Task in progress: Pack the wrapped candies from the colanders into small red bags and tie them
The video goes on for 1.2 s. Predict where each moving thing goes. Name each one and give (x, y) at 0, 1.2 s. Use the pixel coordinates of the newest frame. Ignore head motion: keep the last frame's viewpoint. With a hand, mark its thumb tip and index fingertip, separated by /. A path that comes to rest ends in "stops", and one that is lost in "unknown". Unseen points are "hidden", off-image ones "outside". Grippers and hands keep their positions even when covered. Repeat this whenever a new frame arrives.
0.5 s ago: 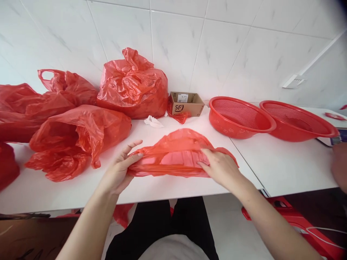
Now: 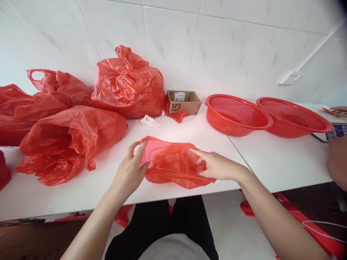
small red plastic bag: (172, 163) (186, 183)
red plastic colander: (238, 116) (230, 138)
left hand: (145, 161)/(146, 142) (153, 161)/(152, 150)
right hand: (202, 171)/(188, 148) (216, 130)/(215, 119)

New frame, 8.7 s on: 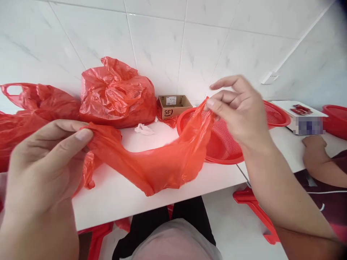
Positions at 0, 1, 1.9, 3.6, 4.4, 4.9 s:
small red plastic bag: (163, 165) (154, 156) (164, 163) (167, 172) (160, 172) (162, 174)
left hand: (76, 133)/(73, 129) (156, 116)/(142, 130) (151, 137)/(158, 132) (164, 159)/(160, 142) (158, 170)/(159, 160) (157, 169)/(156, 158)
right hand: (209, 101)/(213, 90) (163, 118)/(157, 111) (161, 138)/(153, 126) (154, 143)/(161, 122) (164, 158)/(176, 138) (163, 165)/(161, 154)

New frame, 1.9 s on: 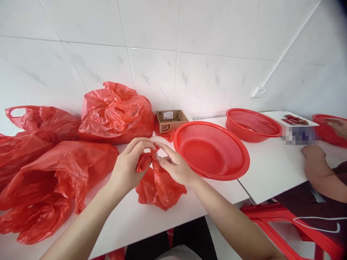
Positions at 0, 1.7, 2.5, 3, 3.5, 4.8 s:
small red plastic bag: (159, 185) (164, 193) (156, 193) (159, 194) (161, 193) (152, 208)
left hand: (147, 157)/(153, 152) (161, 178)/(156, 160) (155, 190)/(156, 178) (154, 188)/(154, 176) (156, 187)/(157, 176) (153, 172)/(156, 184)
right hand: (156, 158)/(149, 146) (149, 164)/(157, 141) (160, 177)/(172, 156) (160, 184)/(158, 172) (163, 174)/(158, 169) (160, 154)/(163, 152)

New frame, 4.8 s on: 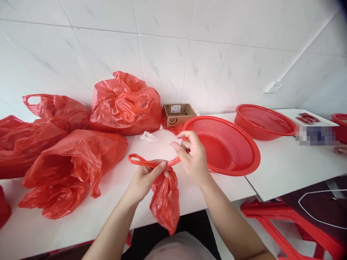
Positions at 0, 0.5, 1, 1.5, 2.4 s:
small red plastic bag: (165, 195) (170, 178) (171, 181) (170, 184) (160, 194)
left hand: (165, 162)/(167, 174) (166, 172)/(168, 172) (166, 171)/(163, 167) (170, 176)/(169, 175) (160, 169)/(162, 170)
right hand: (173, 144)/(176, 143) (174, 171)/(173, 160) (173, 166)/(167, 160) (169, 173)/(168, 168) (167, 170)/(164, 170)

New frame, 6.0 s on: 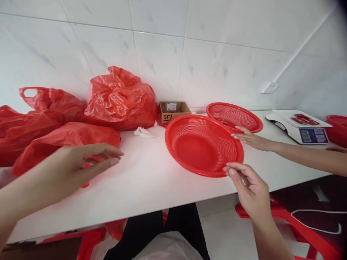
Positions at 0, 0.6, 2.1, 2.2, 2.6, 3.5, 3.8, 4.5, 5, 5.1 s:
red plastic colander: (204, 145) (261, 121) stops
small red plastic bag: (46, 184) (46, 184) (37, 186) (31, 187) (134, 184) (153, 175) (173, 177) (171, 170) (166, 164) (166, 164)
right hand: (230, 172)/(227, 167) (189, 169)/(183, 159) (164, 155)/(161, 151) (159, 159)/(156, 156) (125, 185)/(121, 169) (184, 156)/(181, 157) (185, 155)/(180, 157) (175, 166)/(170, 171) (182, 170)/(179, 157) (175, 170)/(171, 161)

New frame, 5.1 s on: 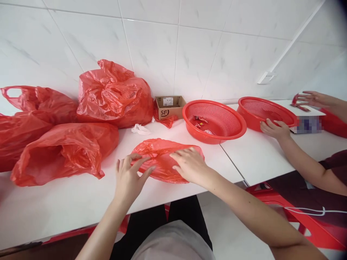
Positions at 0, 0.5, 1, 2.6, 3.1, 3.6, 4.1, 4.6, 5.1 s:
small red plastic bag: (165, 160) (175, 169) (182, 167) (172, 173) (171, 176) (151, 170) (160, 172) (159, 169) (154, 165)
red candy packets: hidden hidden hidden (196, 141) (170, 151) (153, 164) (155, 152) stops
bunch of red and gold wrapped candies: (200, 121) (200, 121) (200, 121) (200, 121) (200, 121) (200, 121) (197, 125) (183, 139) (158, 165)
left hand: (151, 167)/(150, 158) (153, 164)/(151, 166) (145, 165)/(149, 162) (133, 163)/(137, 165) (144, 162)/(141, 153) (123, 162)/(115, 147) (128, 168)/(116, 155) (131, 163)/(117, 151) (135, 155)/(121, 140)
right hand: (175, 166)/(171, 157) (189, 183)/(172, 168) (195, 136)/(192, 128) (198, 147)/(195, 139) (172, 163)/(161, 150) (159, 179)/(149, 166) (196, 131)/(195, 121) (193, 128)/(194, 128) (152, 170)/(157, 175)

